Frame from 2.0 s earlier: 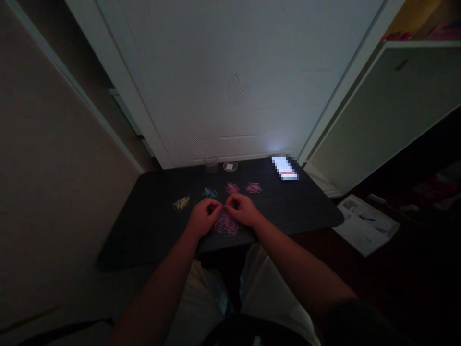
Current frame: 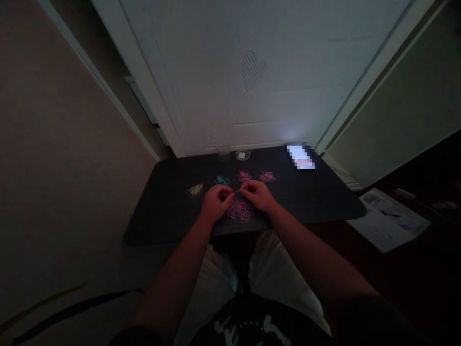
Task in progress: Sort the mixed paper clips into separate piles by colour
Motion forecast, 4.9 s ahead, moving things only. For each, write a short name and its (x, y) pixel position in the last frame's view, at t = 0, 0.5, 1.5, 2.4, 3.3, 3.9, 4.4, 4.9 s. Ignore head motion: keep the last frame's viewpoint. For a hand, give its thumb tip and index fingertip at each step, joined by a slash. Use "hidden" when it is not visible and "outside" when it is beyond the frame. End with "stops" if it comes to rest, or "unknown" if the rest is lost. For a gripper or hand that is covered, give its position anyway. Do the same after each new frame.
yellow paper clip: (235, 191) (236, 193) (236, 194) (236, 193) (236, 193) (204, 183) (193, 187) hidden
pink paper clip: (238, 190) (238, 193) (238, 193) (239, 192) (239, 192) (241, 187) (243, 187) (245, 183)
left hand: (233, 195)/(232, 193) (234, 196)/(234, 195) (234, 197)/(234, 196) (233, 196)/(234, 195) (234, 196)/(234, 196) (202, 188)/(201, 187) (189, 189)/(190, 185) (223, 219)/(219, 209)

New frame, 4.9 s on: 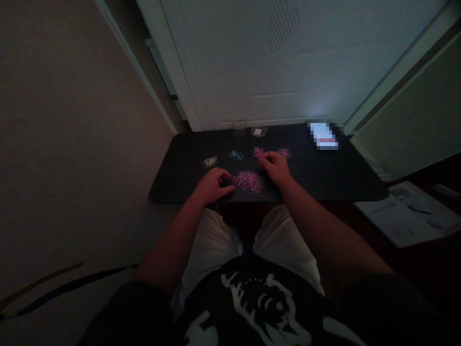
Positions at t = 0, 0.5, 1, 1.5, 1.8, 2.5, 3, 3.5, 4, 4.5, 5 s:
blue paper clip: hidden hidden (242, 177) (247, 165) stops
left hand: (233, 189)/(231, 179) (240, 191)/(239, 192) (241, 180)/(241, 181) (245, 168)/(246, 167) (244, 166)/(245, 166) (245, 167)/(245, 166) (245, 168)/(246, 166) (244, 168)/(245, 167) stops
right hand: (258, 159)/(261, 163) (257, 159)/(260, 163) (253, 165)/(254, 169) (251, 168)/(248, 167) (251, 168)/(249, 168) (251, 168)/(250, 169) (252, 166)/(251, 167) (251, 168)/(249, 166) (252, 167)/(250, 168) (253, 166)/(251, 168) (250, 169)/(249, 166)

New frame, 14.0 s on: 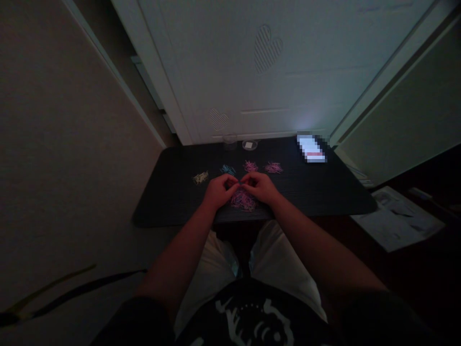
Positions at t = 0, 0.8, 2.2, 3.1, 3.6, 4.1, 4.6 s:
blue paper clip: (239, 182) (238, 181) (239, 182) (238, 182) (240, 182) (239, 182) (227, 168)
left hand: (239, 185)/(237, 183) (238, 185)/(237, 184) (236, 184)/(236, 185) (235, 183)/(235, 183) (237, 187)/(239, 182) (235, 184)/(236, 183) (225, 170)/(226, 169)

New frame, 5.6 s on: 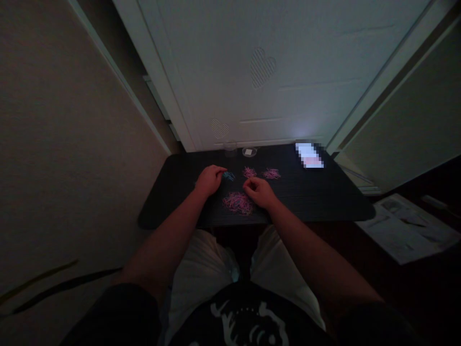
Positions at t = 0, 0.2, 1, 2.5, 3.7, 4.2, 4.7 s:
left hand: (222, 173)/(227, 171) (222, 176)/(226, 174) (226, 191)/(234, 188) (228, 193)/(235, 190) (223, 191)/(232, 188) stops
right hand: (245, 189)/(244, 190) (245, 188)/(244, 190) (247, 185)/(242, 187) (256, 216)/(258, 219) (257, 189)/(254, 191) (241, 194)/(238, 196) (243, 194)/(241, 196)

